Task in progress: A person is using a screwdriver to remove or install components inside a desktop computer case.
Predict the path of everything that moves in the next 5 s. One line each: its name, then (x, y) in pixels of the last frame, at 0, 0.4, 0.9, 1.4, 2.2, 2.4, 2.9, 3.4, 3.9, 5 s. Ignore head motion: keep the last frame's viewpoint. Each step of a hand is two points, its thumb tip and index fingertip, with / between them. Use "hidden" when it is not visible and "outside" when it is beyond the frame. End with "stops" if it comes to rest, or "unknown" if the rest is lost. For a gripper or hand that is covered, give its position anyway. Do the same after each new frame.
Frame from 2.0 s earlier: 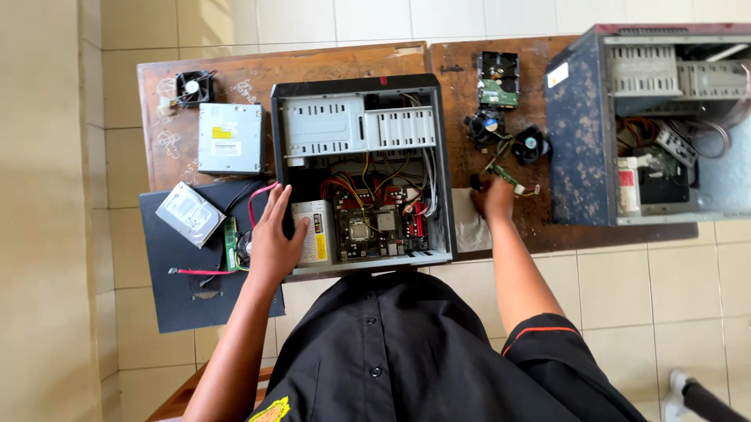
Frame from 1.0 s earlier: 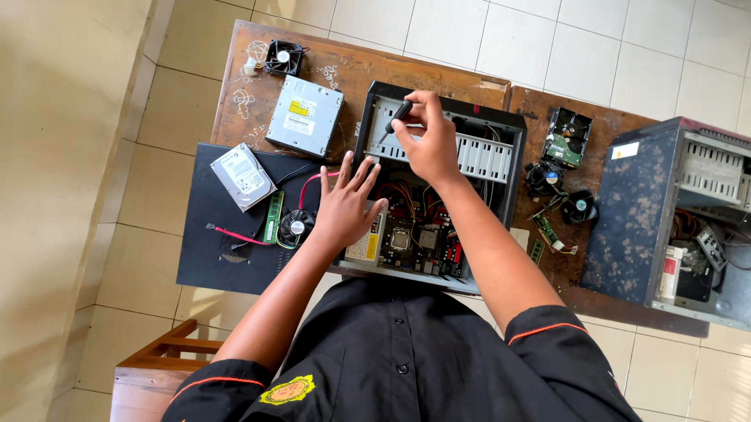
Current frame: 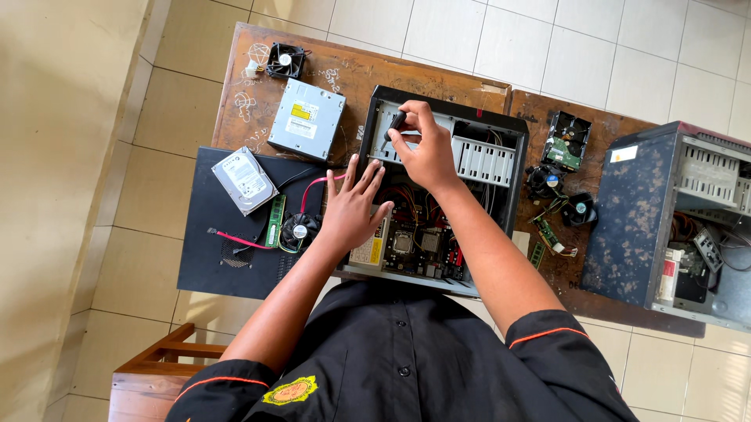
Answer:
black-handled screwdriver: (394, 127) (388, 134) (389, 134) (384, 125) (386, 125) (389, 122) (385, 130) (383, 127) (362, 117) (365, 121)
left hand: (392, 203)/(383, 170) (371, 149)/(376, 131) (393, 143)/(392, 133) (390, 137)/(393, 133) (392, 146)/(394, 123) (383, 134)/(386, 126) (391, 142)/(390, 127) (382, 142)/(381, 129) (362, 130)/(360, 117) (371, 136)/(364, 123)
right hand: (391, 131)/(400, 110) (385, 138)/(382, 117) (378, 128)/(376, 126) (385, 121)/(381, 112) (384, 124)/(380, 118) (384, 124)/(383, 109) (386, 124)/(387, 119) (396, 146)/(390, 140) (383, 147)/(388, 150) (388, 150)/(381, 146)

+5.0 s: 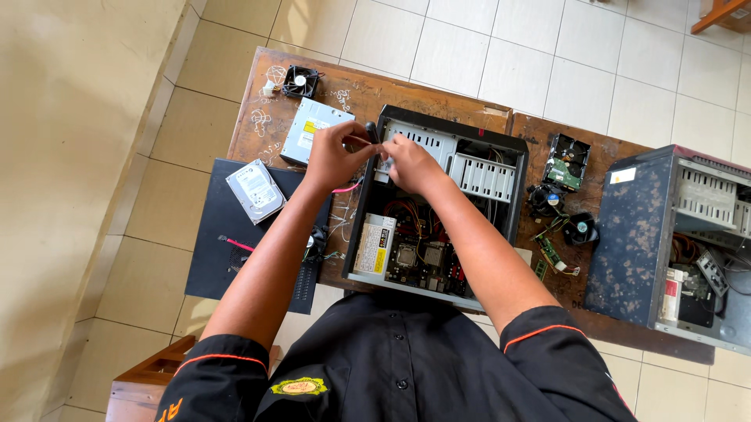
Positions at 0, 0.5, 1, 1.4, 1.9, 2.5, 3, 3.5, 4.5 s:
black-handled screwdriver: (373, 135) (371, 136) (369, 138) (370, 141) (370, 141) (399, 132) (550, 175) (627, 275) (562, 258)
small silver screw: hidden hidden hidden hidden hidden (420, 153) (622, 196) (651, 324) (589, 322)
left hand: (378, 150)/(372, 138) (376, 149)/(368, 138) (374, 152)/(367, 139) (374, 154)/(368, 141) (376, 154)/(370, 142) (404, 138)/(401, 125) (556, 177)/(564, 160) (633, 282)/(636, 270) (566, 262)/(566, 252)
right hand: (394, 166)/(387, 161) (390, 165)/(389, 162) (390, 167)/(392, 169) (389, 165)/(394, 166) (388, 166)/(389, 163) (424, 147)/(420, 143) (631, 197)/(622, 196) (656, 328)/(655, 327) (591, 323)/(591, 321)

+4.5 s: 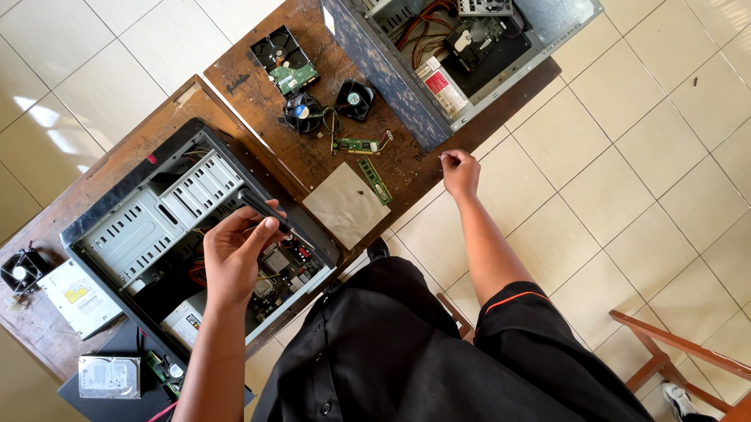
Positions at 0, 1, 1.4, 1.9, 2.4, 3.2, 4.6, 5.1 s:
black-handled screwdriver: (273, 217) (147, 308) (67, 315) (54, 290) (52, 293) (54, 292) (55, 298) (50, 286)
left hand: (275, 219)/(275, 204) (170, 312)/(158, 300) (95, 313)/(88, 300) (86, 291)/(75, 277) (86, 292)/(75, 277) (90, 289)/(77, 276) (89, 293)/(75, 282) (75, 284)/(67, 272)
right hand: (443, 156)/(442, 154) (139, 318)/(125, 297) (43, 328)/(18, 326) (32, 303)/(9, 301) (29, 306)/(4, 307) (26, 311)/(2, 313) (16, 334)/(8, 329) (16, 316)/(14, 298)

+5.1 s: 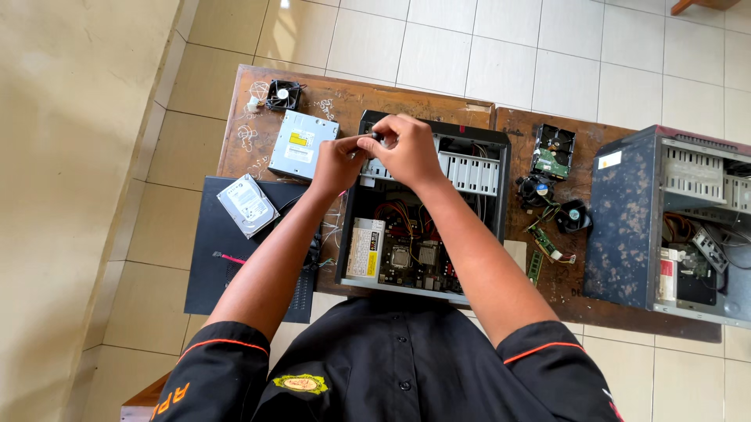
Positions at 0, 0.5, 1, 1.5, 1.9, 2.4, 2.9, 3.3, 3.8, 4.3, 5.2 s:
left hand: (367, 148)/(376, 138) (366, 156)/(370, 153) (366, 156)/(375, 153) (369, 159)/(374, 151) (372, 156)/(374, 145) (374, 156)/(372, 143) (375, 160)/(375, 146) (375, 158)/(373, 146) (372, 158)/(372, 148) (369, 157)/(370, 147) (378, 161)/(374, 148)
right hand: (363, 139)/(375, 129) (356, 145)/(363, 136) (361, 152)/(366, 149) (355, 145)/(354, 141) (358, 137)/(368, 126) (356, 145)/(368, 128) (369, 143)/(372, 135) (364, 138)/(368, 131) (362, 145)/(375, 134) (375, 135)/(358, 134) (361, 143)/(366, 132)

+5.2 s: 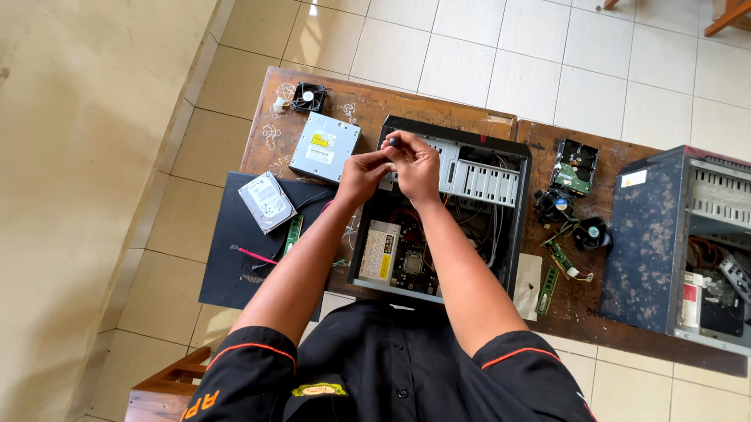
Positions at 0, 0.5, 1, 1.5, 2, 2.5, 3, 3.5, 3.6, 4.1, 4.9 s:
black-handled screwdriver: (388, 147) (391, 147) (392, 149) (394, 150) (388, 148) (380, 149) (367, 145) (389, 153) (408, 148) (614, 191) (637, 281)
small silver screw: hidden hidden hidden hidden hidden hidden hidden (462, 141) (485, 145) (667, 221) (673, 341)
left hand: (398, 164)/(395, 152) (400, 166)/(395, 153) (396, 166)/(391, 150) (397, 171)/(392, 152) (395, 166)/(389, 154) (387, 159)/(385, 146) (377, 150)/(376, 137) (396, 160)/(396, 145) (417, 158)/(418, 142) (611, 204)/(641, 187) (630, 290)/(654, 282)
right hand: (383, 145)/(389, 135) (379, 147)/(391, 134) (375, 150)/(389, 131) (374, 154)/(388, 133) (379, 147)/(389, 131) (390, 169)/(387, 161) (383, 168)/(384, 170) (467, 142)/(461, 139) (491, 146)/(484, 143) (678, 224)/(658, 220) (679, 344)/(671, 339)

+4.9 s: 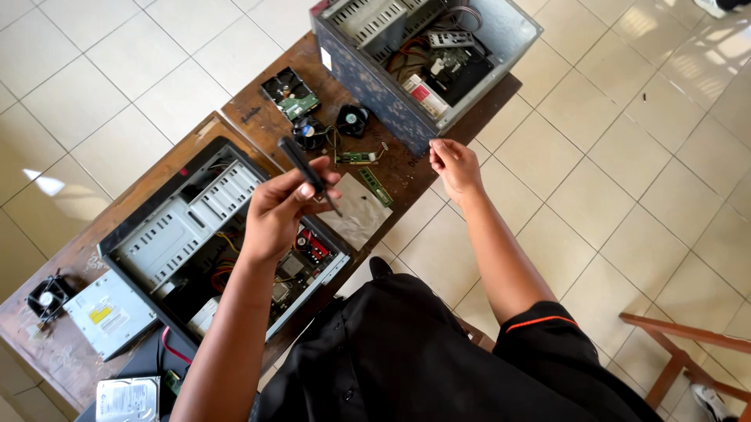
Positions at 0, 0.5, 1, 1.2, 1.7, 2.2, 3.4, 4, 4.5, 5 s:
black-handled screwdriver: (311, 176) (306, 186) (300, 184) (286, 185) (182, 253) (119, 295) (68, 238) stops
left hand: (313, 188)/(322, 161) (306, 192)/(313, 173) (302, 190)/(307, 172) (291, 193)/(295, 174) (191, 260)/(186, 240) (147, 300)/(139, 283) (100, 240)/(93, 231) (97, 240)/(91, 232) (97, 242)/(91, 234) (101, 245)/(91, 247)
right hand: (434, 141)/(430, 142) (434, 152)/(436, 151) (434, 153)/(434, 150) (429, 151)/(428, 148) (216, 216)/(211, 209) (110, 311)/(102, 283) (54, 249)/(46, 242) (56, 249)/(50, 242) (56, 251)/(49, 244) (28, 263)/(32, 249)

